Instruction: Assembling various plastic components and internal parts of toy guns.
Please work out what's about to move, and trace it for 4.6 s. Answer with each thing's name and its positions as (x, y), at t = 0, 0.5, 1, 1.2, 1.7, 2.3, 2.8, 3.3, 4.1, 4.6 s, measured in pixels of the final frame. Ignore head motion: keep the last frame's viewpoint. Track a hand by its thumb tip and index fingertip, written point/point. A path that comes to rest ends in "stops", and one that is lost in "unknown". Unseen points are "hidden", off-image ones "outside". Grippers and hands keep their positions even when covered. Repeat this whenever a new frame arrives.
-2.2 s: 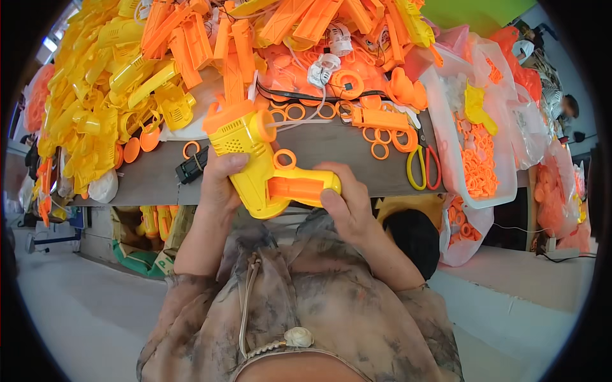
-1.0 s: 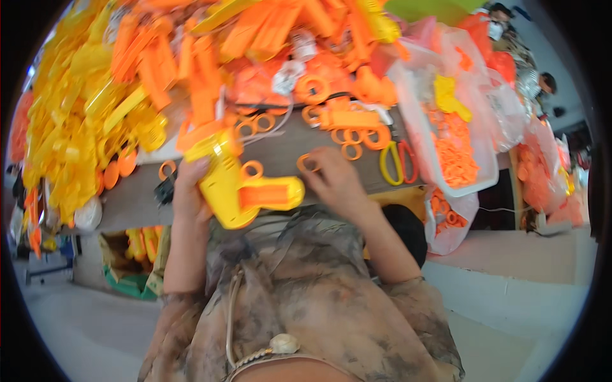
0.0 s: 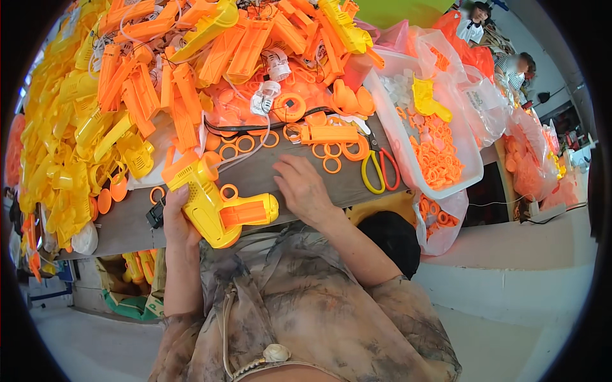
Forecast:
yellow and orange toy bubble gun: (212, 203) (218, 204) (220, 206) (220, 204) (219, 202) (217, 200) (216, 187) (226, 198) (230, 205) (230, 216)
round orange end cap: hidden hidden hidden hidden hidden (315, 114) (322, 168) (312, 188) (307, 207) (297, 235)
left hand: (183, 188)/(194, 168) (190, 188)/(203, 167) (195, 189)/(207, 168) (195, 192)/(208, 170) unknown
right hand: (278, 180)/(278, 167) (302, 122)/(317, 122) (310, 125)/(313, 127) (312, 125)/(315, 125) (312, 115)/(319, 120) (312, 120)/(318, 116) (329, 171)/(323, 153) (312, 193)/(301, 173) (312, 210)/(289, 181) (295, 246)/(279, 215)

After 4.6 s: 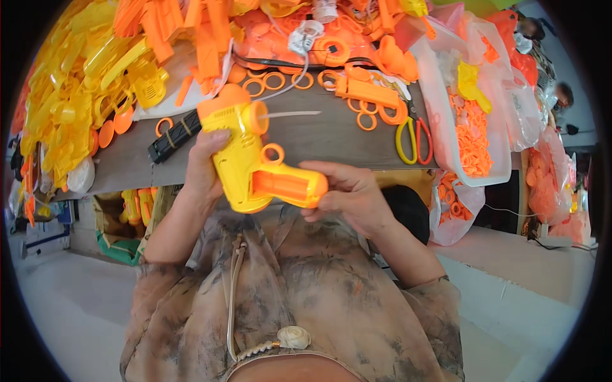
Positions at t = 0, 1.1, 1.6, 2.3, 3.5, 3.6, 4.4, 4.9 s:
yellow and orange toy bubble gun: (247, 155) (264, 153) (258, 141) (283, 174) (291, 125) (291, 126) (280, 135) (282, 130)
round orange end cap: (321, 189) (332, 190) (330, 163) (308, 233) hidden hidden hidden hidden
orange oval side plate: hidden hidden hidden hidden hidden hidden (278, 110) (271, 122)
left hand: (219, 135)/(248, 112) (252, 136)/(264, 109) (238, 106)/(256, 99) (292, 166)/(301, 143) (276, 134)/(261, 100) (274, 135)/(259, 101) (265, 121)/(263, 101) (252, 127)/(245, 101)
right hand: (317, 200)/(303, 162) (404, 111)/(410, 108) (401, 97)/(404, 96) (324, 148)/(327, 102) (367, 23)/(370, 20) (365, 24)/(367, 19) (283, 110)/(286, 108) (384, 92)/(383, 80)

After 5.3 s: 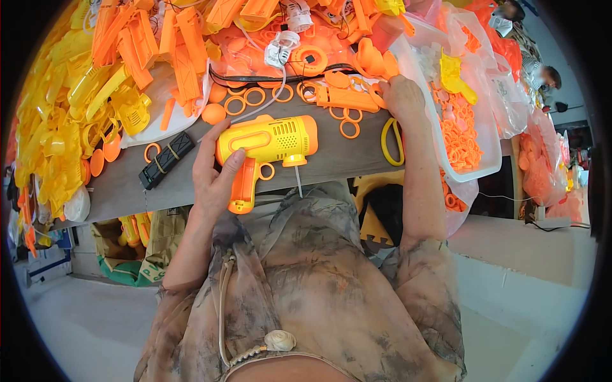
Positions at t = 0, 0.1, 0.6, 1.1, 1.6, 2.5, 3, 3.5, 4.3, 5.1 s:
yellow and orange toy bubble gun: (263, 146) (263, 148) (263, 149) (258, 143) (265, 137) (265, 137) (265, 137) (257, 144) (255, 146) (284, 141)
orange oval side plate: (250, 140) (251, 141) (251, 142) (244, 137) (243, 137) (239, 138) (239, 138) (232, 142) (232, 143) (236, 151)
Bubble logo sticker: hidden hidden hidden hidden (349, 104) (262, 198) (263, 157) (249, 137) (249, 139) (245, 149)
orange battery compartment: (348, 98) (348, 98) (330, 110) (325, 112) stops
large orange nozzle ring: (380, 97) (376, 101) (368, 129) stops
left hand: (241, 152)/(228, 124) (242, 152)/(228, 125) (240, 152)/(227, 124) (237, 149)/(222, 123) (244, 145)/(236, 115) (257, 195)/(258, 196) (238, 172)/(234, 159) (229, 165)/(229, 147) (229, 165)/(237, 141) (250, 161)/(235, 133)
right hand: (384, 87)/(391, 87) (384, 94)/(391, 93) (378, 122)/(380, 116) (387, 98)/(392, 98) (356, 106)/(350, 108) (286, 201)/(270, 195) (291, 156)/(280, 144) (273, 135)/(256, 104) (269, 148)/(258, 118) (277, 147)/(284, 94)

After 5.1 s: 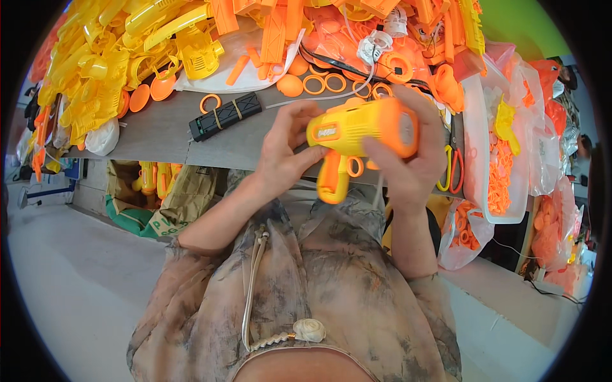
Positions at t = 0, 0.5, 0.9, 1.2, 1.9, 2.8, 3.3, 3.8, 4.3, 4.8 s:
yellow and orange toy bubble gun: (354, 136) (340, 123) (337, 128) (332, 128) hidden (333, 129) (331, 130) (331, 130) (327, 127) (329, 125)
round orange end cap: hidden (374, 174) (365, 177) (357, 179) hidden (359, 180) (359, 180) (356, 181) stops
left hand: (320, 145)/(315, 113) (261, 117)/(259, 89) (309, 145)/(324, 118) (303, 143)/(320, 118) unknown
right hand: (365, 141)/(390, 96) (279, 146)/(273, 118) (444, 115)/(447, 109) (430, 110)/(433, 104) (401, 49)/(401, 43) (365, 136)/(362, 125) (356, 132)/(347, 109) (361, 128)/(352, 110) (443, 123)/(450, 119) (456, 129)/(457, 129)

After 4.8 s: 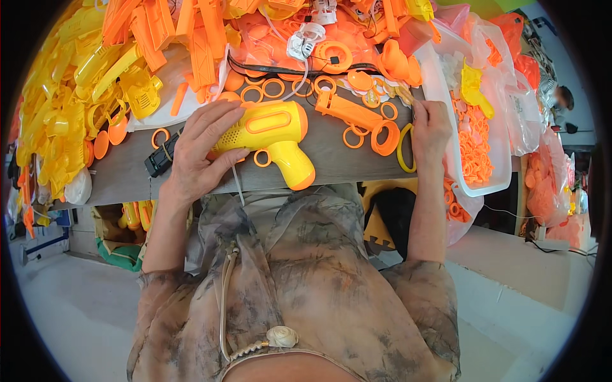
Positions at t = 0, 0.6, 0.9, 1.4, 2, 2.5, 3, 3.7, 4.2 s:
yellow and orange toy bubble gun: (269, 134) (285, 165) (285, 165) (285, 165) (268, 135) (269, 136) (270, 136) (272, 137) (278, 145)
round orange end cap: (305, 182) (301, 185) (302, 184) (304, 183) (305, 182) (306, 185) (307, 184) (308, 185) (322, 189)
orange oval side plate: (268, 122) (267, 123) (266, 123) (265, 124) (271, 122) (265, 125) (268, 125) (269, 127) (279, 142)
Bubble logo sticker: (405, 96) (299, 128) (273, 133) (272, 220) (311, 109) (280, 122) (276, 124) (277, 125) (284, 141)
left hand: (243, 150)/(243, 111) (292, 129)/(291, 104) (278, 135)/(273, 118) (285, 225)/(299, 161) (242, 154)/(252, 130) (242, 154)/(255, 129) (239, 155)/(259, 130) (237, 155)/(260, 131) (256, 172)/(242, 133)
right hand: (415, 103)/(417, 103) (324, 126)/(316, 130) (298, 154)/(290, 154) (291, 222)/(282, 205) (324, 114)/(324, 87) (297, 131)/(293, 98) (294, 134)/(290, 103) (302, 144)/(293, 116) (302, 135)/(299, 102)

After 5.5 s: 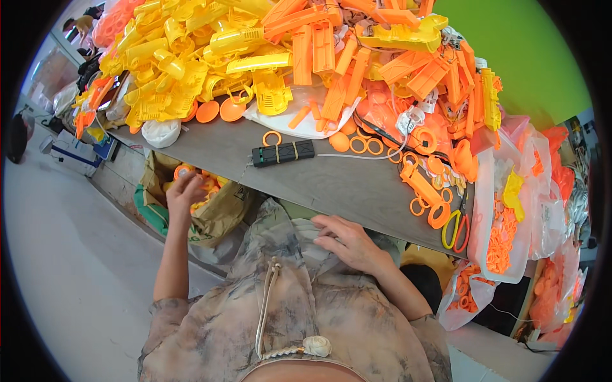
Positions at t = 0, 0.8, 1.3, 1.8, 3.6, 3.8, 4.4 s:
white motor pump with tube and wires: (410, 119) (410, 119) (410, 119) (410, 119) (410, 119) (410, 115) (402, 130)
left hand: (194, 178)/(195, 175) (277, 109)/(275, 101) (279, 109)/(278, 90) (255, 73)/(263, 52) (391, 136)/(385, 126) (411, 120)/(396, 108) (391, 113)/(399, 115)
right hand: (320, 242)/(316, 221) (371, 218)/(367, 209) (371, 217)/(368, 209) (425, 204)/(424, 194) (419, 144)/(427, 142) (418, 137)/(424, 138) (435, 124)/(429, 124)

